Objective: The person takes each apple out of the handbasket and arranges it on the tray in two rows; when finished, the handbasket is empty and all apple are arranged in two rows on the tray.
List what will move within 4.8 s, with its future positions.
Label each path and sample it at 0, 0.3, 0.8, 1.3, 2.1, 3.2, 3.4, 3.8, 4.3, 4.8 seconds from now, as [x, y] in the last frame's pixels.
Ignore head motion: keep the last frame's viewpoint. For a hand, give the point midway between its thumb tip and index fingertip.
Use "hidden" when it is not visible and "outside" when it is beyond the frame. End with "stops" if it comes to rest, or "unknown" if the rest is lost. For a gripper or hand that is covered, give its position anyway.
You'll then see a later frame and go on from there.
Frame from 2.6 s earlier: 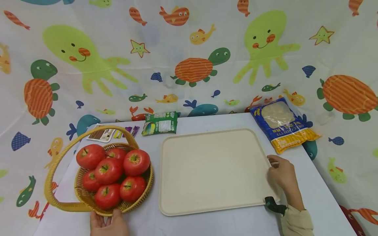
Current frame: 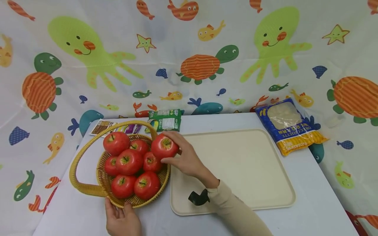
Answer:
red apple: [165, 147] [184, 133] [181, 139] stops
red apple: [129, 162] [129, 162] [129, 162] [129, 162] [129, 161] [145, 153] [161, 145] [199, 127] [203, 136] [202, 136]
right hand: [157, 146] [176, 132] [175, 138] [173, 137] [124, 161] [136, 153] [152, 144] [192, 126] [198, 133] [198, 134]

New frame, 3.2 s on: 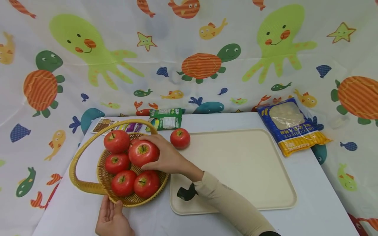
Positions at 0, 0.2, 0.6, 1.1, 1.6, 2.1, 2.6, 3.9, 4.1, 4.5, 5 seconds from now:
red apple: [144, 153] [160, 145] [199, 127] [203, 135] stops
red apple: [117, 142] [117, 142] [117, 142] [117, 142] [117, 142] [117, 142] [117, 141] [116, 141] [116, 142] [120, 142] [154, 158]
right hand: [136, 152] [152, 143] [193, 125] [198, 133] [199, 134] [174, 142] [113, 139] [110, 140] [110, 140] [113, 140] [144, 157]

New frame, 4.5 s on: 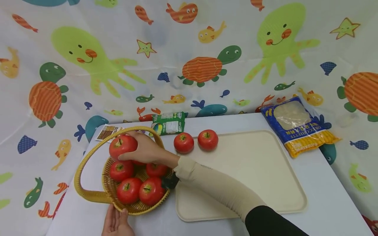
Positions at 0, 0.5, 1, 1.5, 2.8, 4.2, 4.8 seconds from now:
red apple: [123, 148] [158, 164] [223, 139] [236, 136] stops
right hand: [116, 147] [147, 163] [216, 137] [231, 135] [206, 136] [148, 168] [148, 168]

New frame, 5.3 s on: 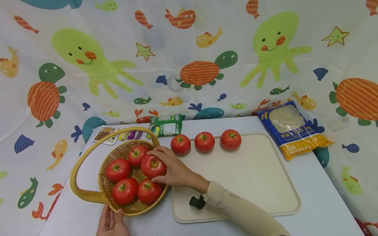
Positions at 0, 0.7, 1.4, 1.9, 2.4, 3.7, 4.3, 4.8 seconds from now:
red apple: [154, 166] [196, 149] [257, 131] [255, 135] stops
red apple: [150, 191] [150, 191] [150, 191] [150, 191] [150, 191] [149, 191] [148, 179] [148, 173]
right hand: [145, 168] [187, 148] [254, 127] [252, 131] [252, 132] [139, 191] [140, 183] [140, 170]

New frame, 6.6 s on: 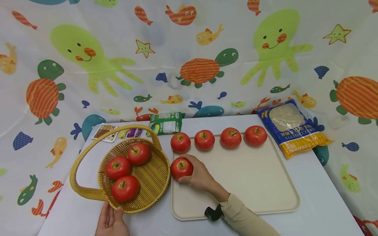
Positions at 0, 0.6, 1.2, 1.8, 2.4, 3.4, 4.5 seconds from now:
red apple: [125, 189] [125, 189] [125, 189] [125, 189] [126, 194] [144, 168] [208, 165]
right hand: [175, 169] [178, 160] [132, 161] [111, 182] [119, 196] [134, 168] [201, 163]

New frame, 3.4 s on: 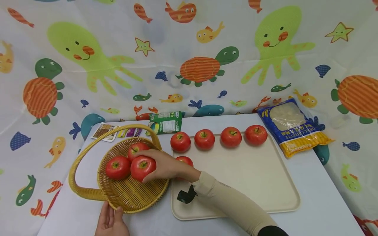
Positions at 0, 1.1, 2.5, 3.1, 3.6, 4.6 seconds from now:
red apple: [144, 168] [209, 165] stops
red apple: [118, 168] [118, 168] [118, 168] [118, 168] [116, 167] [118, 182]
right hand: [134, 168] [201, 163] [197, 158] [130, 171] [100, 179] [111, 183]

